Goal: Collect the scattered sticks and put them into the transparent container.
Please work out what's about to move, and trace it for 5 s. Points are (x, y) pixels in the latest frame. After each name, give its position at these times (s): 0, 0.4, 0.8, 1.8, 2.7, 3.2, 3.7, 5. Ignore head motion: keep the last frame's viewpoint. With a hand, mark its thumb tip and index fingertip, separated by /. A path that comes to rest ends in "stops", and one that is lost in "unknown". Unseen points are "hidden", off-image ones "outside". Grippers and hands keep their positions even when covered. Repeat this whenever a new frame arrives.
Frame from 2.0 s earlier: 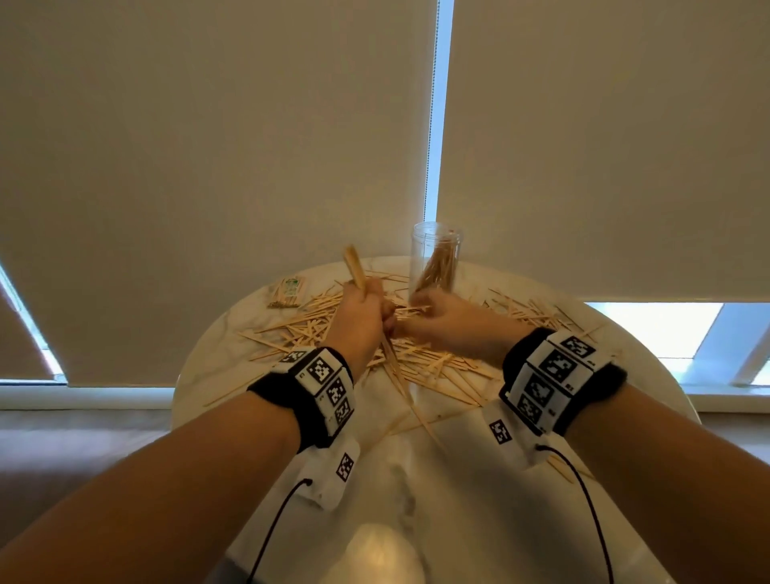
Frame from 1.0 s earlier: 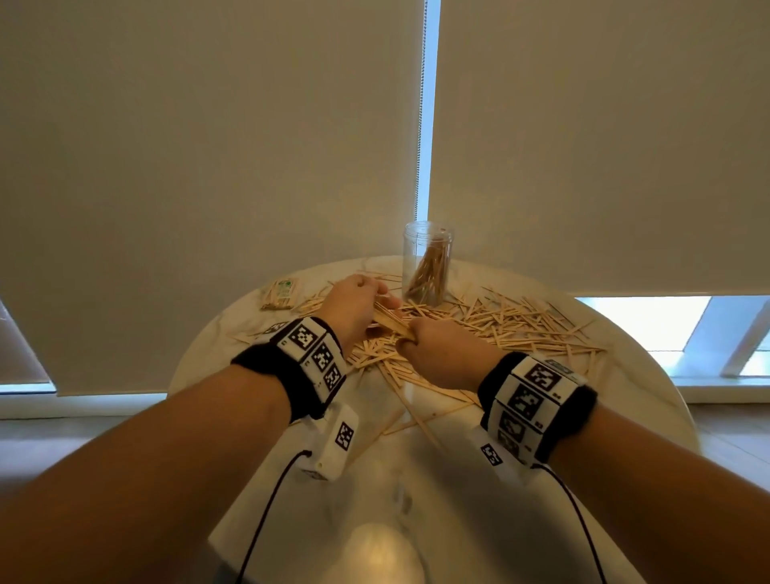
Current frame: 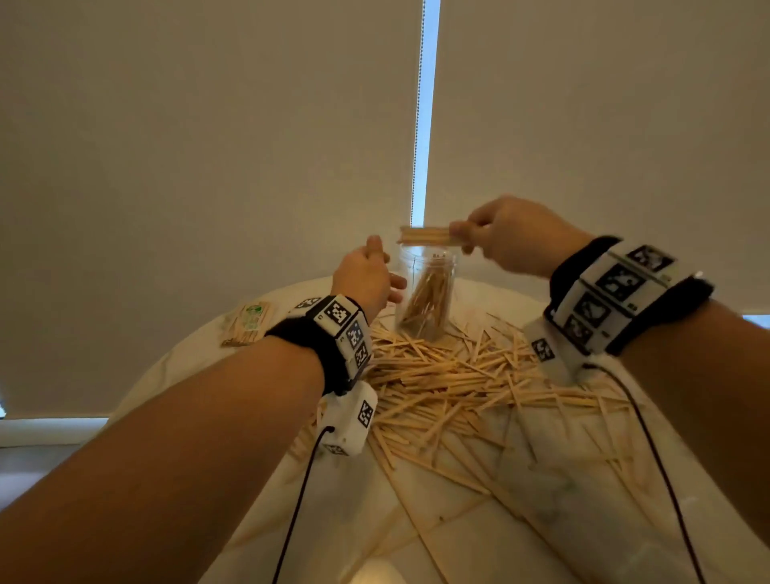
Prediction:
bundle of wooden sticks: (436, 236) (426, 256) (433, 290) hidden hidden hidden hidden hidden
bundle of wooden sticks: hidden hidden hidden hidden (395, 491) (390, 416) hidden (336, 384)
left hand: (377, 237)/(390, 262) (443, 276)/(400, 236) (435, 278)/(400, 238) (348, 562)/(324, 568) (409, 452)/(405, 486) (375, 400)/(396, 404) (248, 491)/(200, 419) (354, 385)/(353, 407)
right hand: (452, 220)/(464, 250) (415, 247)/(435, 240) (429, 262)/(428, 253) (561, 579)/outside (515, 453)/(512, 457) (394, 420)/(401, 429) (380, 501)/(422, 420) (427, 444)/(423, 402)

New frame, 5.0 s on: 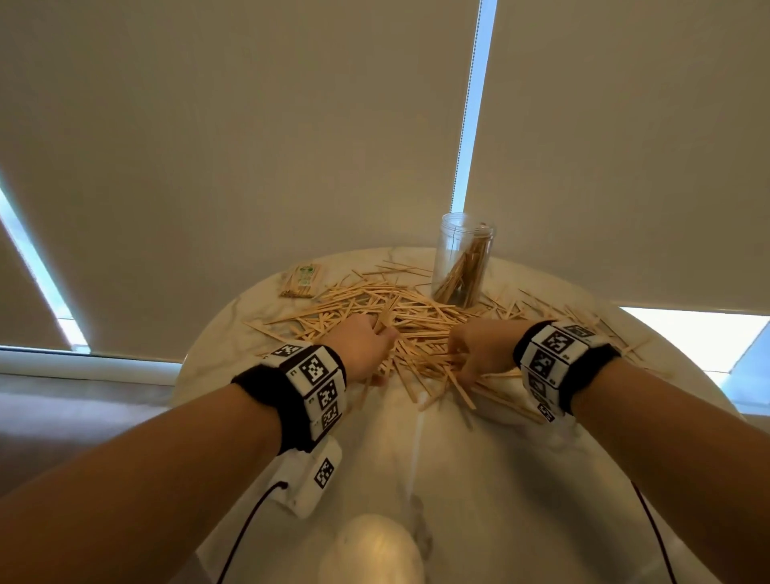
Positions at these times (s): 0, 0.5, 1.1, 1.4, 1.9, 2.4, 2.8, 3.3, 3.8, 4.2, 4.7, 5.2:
bundle of wooden sticks: (383, 323) (362, 307) (361, 307) (348, 285) (368, 236) (406, 279) (401, 288) (363, 266) (384, 275) (387, 273) (455, 301) (440, 315)
left hand: (397, 325)/(396, 343) (365, 312)/(372, 326) (370, 307)/(365, 322) (361, 280)/(347, 293) (408, 211)/(396, 252) (450, 262)/(437, 289) (408, 263)/(417, 295) (366, 238)/(378, 261) (376, 236)/(392, 255) (383, 231)/(393, 245) (482, 320)/(462, 337) (468, 311)/(461, 326)
right hand: (456, 384)/(453, 353) (455, 373)/(466, 361) (465, 365)/(473, 370) (479, 325)/(485, 344) (446, 295)/(449, 314) (420, 307)/(405, 313) (416, 304)/(409, 301) (410, 319)/(413, 320) (419, 329)/(428, 352) (416, 343)/(422, 358) (456, 197)/(460, 188) (430, 258)/(425, 276)

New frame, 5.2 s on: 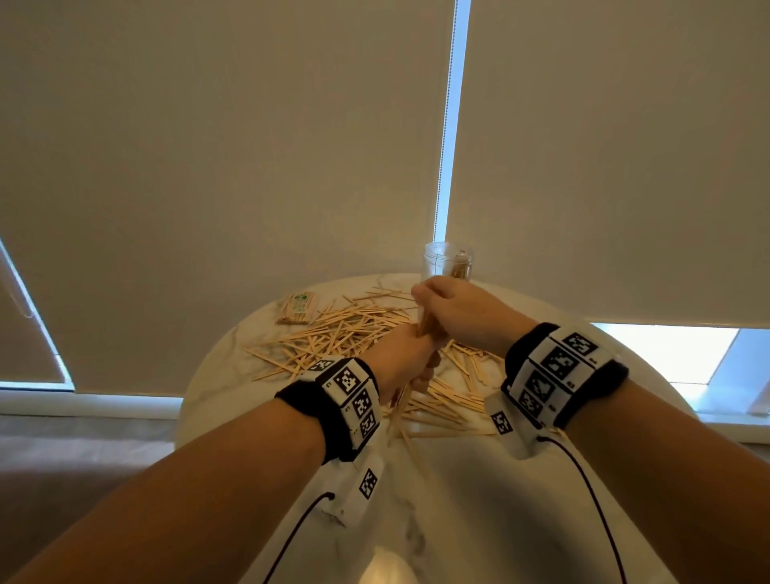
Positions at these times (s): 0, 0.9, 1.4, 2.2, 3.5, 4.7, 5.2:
bundle of wooden sticks: (423, 335) (412, 332) (420, 328) (423, 308) (448, 277) hidden hidden
left hand: (448, 330)/(442, 343) (393, 284)/(412, 300) (401, 293)/(393, 322) (412, 276)/(423, 306) (446, 282)/(427, 245) (370, 361)/(314, 327) (356, 363)/(328, 347)
right hand: (413, 285)/(410, 300) (400, 351)/(409, 357) (415, 345)/(428, 340) (430, 298)/(464, 333) (441, 256)/(445, 256) (422, 394)/(441, 384) (437, 389)/(449, 382)

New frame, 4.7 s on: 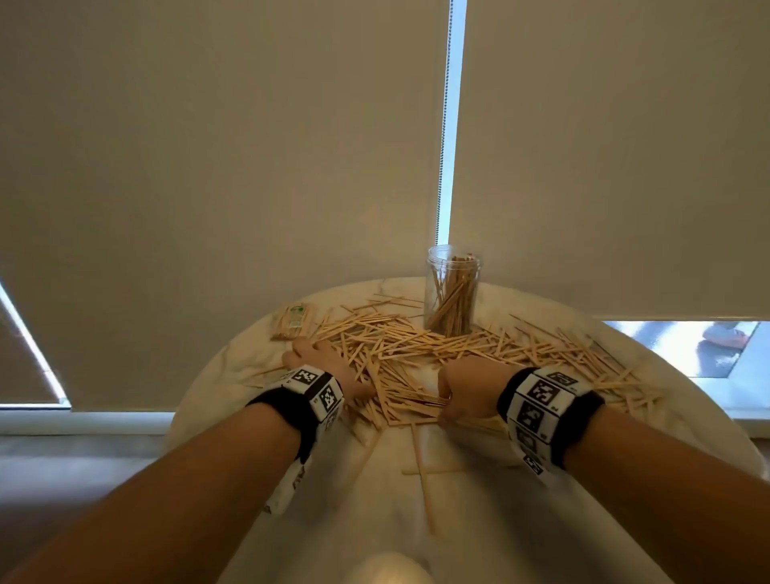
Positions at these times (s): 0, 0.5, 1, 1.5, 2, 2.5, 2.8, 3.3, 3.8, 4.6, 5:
bundle of wooden sticks: hidden hidden hidden (482, 375) (439, 356) (419, 360) (399, 346) (392, 314) (451, 340) (406, 316) (416, 333)
left hand: (373, 383)/(310, 346) (357, 385)/(326, 367) (361, 386)/(352, 384) (383, 367)/(377, 394) (459, 349)/(431, 347) (430, 325)/(433, 351) (397, 313)/(407, 326) (416, 299)/(416, 328) (490, 333)/(483, 338) (414, 295)/(419, 300) (354, 243)/(364, 264)
right hand: (432, 420)/(452, 406) (448, 413)/(461, 404) (467, 403)/(468, 403) (487, 391)/(497, 398) (451, 384)/(446, 395) (420, 359)/(418, 370) (422, 389)/(414, 394) (422, 332)/(423, 328) (442, 251)/(434, 277) (404, 370)/(410, 380) (429, 367)/(440, 382)

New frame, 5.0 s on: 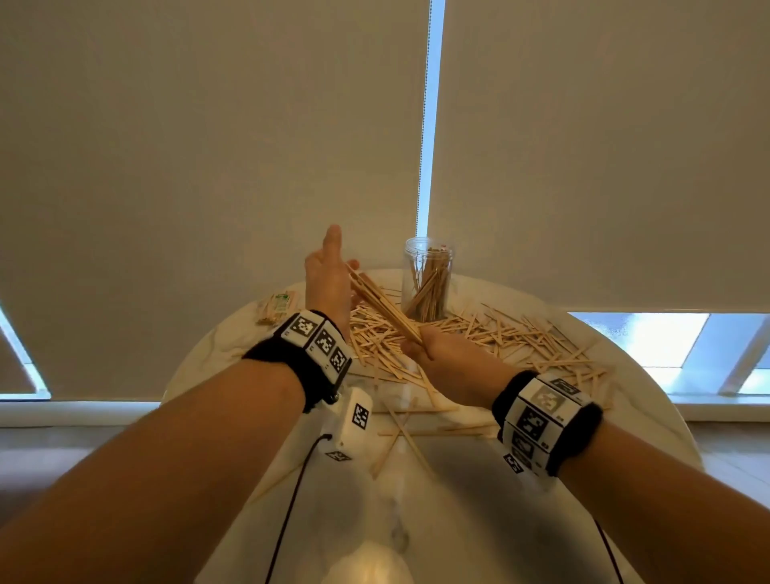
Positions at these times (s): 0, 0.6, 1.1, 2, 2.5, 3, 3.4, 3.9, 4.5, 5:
bundle of wooden sticks: (391, 311) (413, 325) (422, 332) (444, 230) (426, 256) (430, 270) hidden hidden hidden hidden
bundle of wooden sticks: hidden hidden hidden hidden hidden hidden hidden (387, 431) (399, 407) (428, 390)
left hand: (337, 230)/(346, 250) (396, 285)/(402, 304) (431, 300)/(410, 331) (427, 270)/(392, 248) (429, 272)/(409, 242) (436, 273)/(417, 252) (382, 326)/(369, 326) (291, 494)/(282, 481) (341, 385)/(327, 400) (360, 380)/(346, 381)
right hand: (402, 340)/(412, 354) (413, 345)/(424, 351) (415, 350)/(434, 347) (442, 221)/(481, 227) (416, 246)/(429, 246) (415, 249)/(422, 252) (413, 283)/(428, 288) (395, 441)/(404, 421) (422, 412)/(415, 406) (448, 397)/(449, 398)

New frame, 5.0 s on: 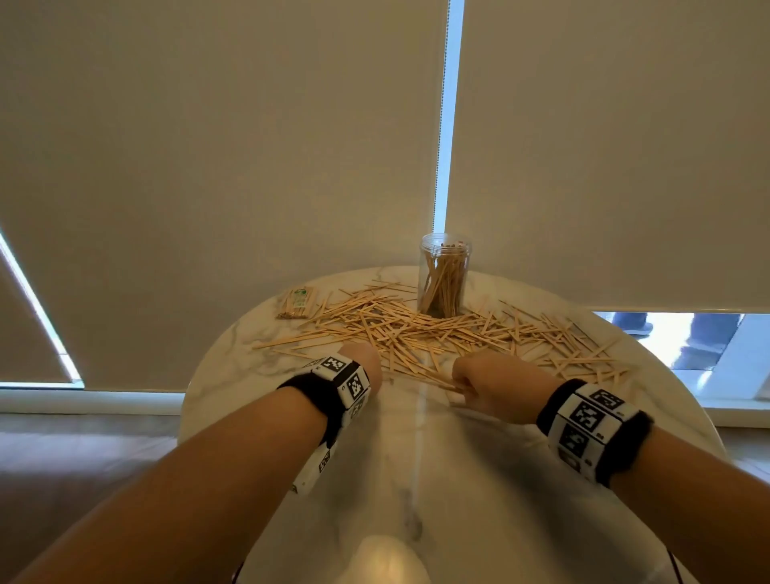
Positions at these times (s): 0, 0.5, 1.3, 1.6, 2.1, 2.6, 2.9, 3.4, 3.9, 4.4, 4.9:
bundle of wooden sticks: (443, 383) (455, 344) (379, 338) (371, 346) (366, 331) (305, 292) hidden hidden hidden (405, 362) (377, 331)
left hand: (376, 373)/(362, 373) (389, 324)/(384, 354) (339, 281)/(360, 303) (358, 293)/(373, 314) (347, 273)/(363, 289) (314, 273)/(321, 284) (299, 331)/(277, 322) (328, 357)/(319, 354) (343, 377)/(329, 373) (411, 318)/(432, 349) (384, 302)/(394, 323)
right hand: (463, 391)/(464, 391) (446, 345)/(455, 354) (384, 341)/(383, 337) (396, 329)/(398, 327) (382, 378)/(390, 379) (372, 386)/(397, 402) (400, 419)/(416, 413) (445, 404)/(455, 415) (440, 384)/(440, 392) (411, 352)/(410, 367) (571, 325)/(577, 327)

